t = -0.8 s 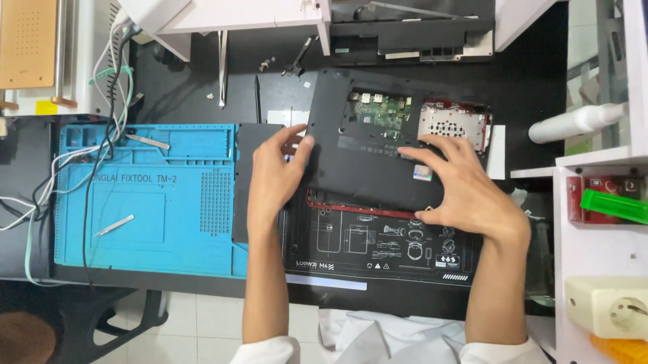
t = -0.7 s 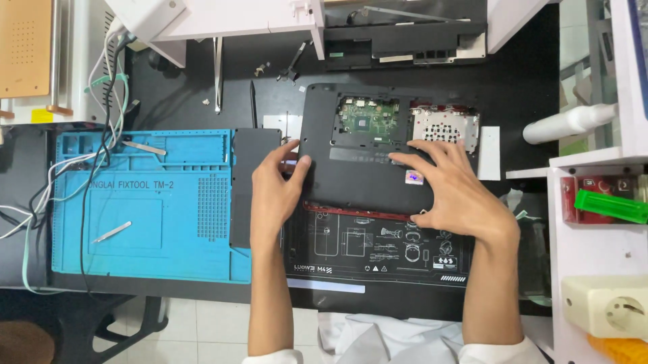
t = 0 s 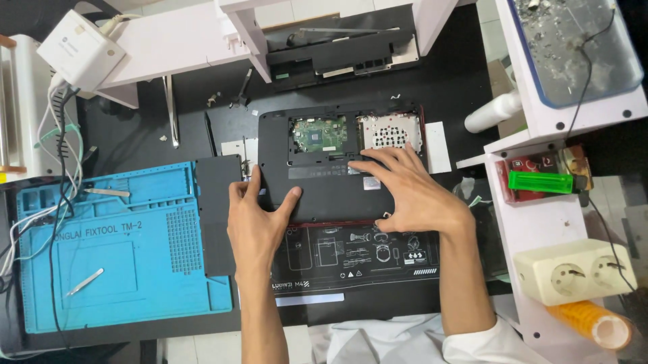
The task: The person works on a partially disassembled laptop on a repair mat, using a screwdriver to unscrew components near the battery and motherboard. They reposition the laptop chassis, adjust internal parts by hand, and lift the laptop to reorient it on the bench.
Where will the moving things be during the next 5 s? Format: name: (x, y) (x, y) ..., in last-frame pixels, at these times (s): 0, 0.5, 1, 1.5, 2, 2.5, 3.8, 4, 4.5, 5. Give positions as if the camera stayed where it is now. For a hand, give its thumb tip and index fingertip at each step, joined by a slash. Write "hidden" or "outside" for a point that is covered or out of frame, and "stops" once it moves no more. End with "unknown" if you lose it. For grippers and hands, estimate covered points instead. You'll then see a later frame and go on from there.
left hand: (299, 193)/(254, 171) (304, 194)/(257, 169) (286, 194)/(255, 180) (256, 194)/(232, 174) (246, 188)/(226, 172) (274, 197)/(256, 178) (272, 197)/(263, 180) (267, 200)/(263, 181) (269, 206)/(264, 187) (269, 153)/(249, 143)
right hand: (382, 229)/(352, 165) (400, 174)/(421, 131) (413, 150)/(424, 114) (411, 153)/(420, 121) (410, 158)/(413, 128) (410, 168)/(421, 135) (415, 176)/(422, 142) (414, 177)/(421, 142) (411, 179)/(414, 147) (402, 126)/(419, 102)

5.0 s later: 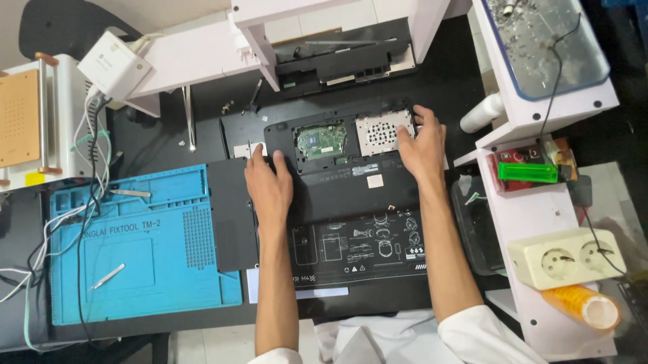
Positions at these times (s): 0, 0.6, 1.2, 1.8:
black and red laptop with open bottom cover: (344, 165) (345, 173) (353, 181) (354, 184)
left hand: (278, 154)/(260, 145) (248, 154)/(259, 149) (245, 176)/(256, 165) (247, 179)/(260, 168)
right hand: (401, 129)/(417, 107) (433, 124)/(428, 111) (461, 137)/(443, 134) (465, 143)/(446, 141)

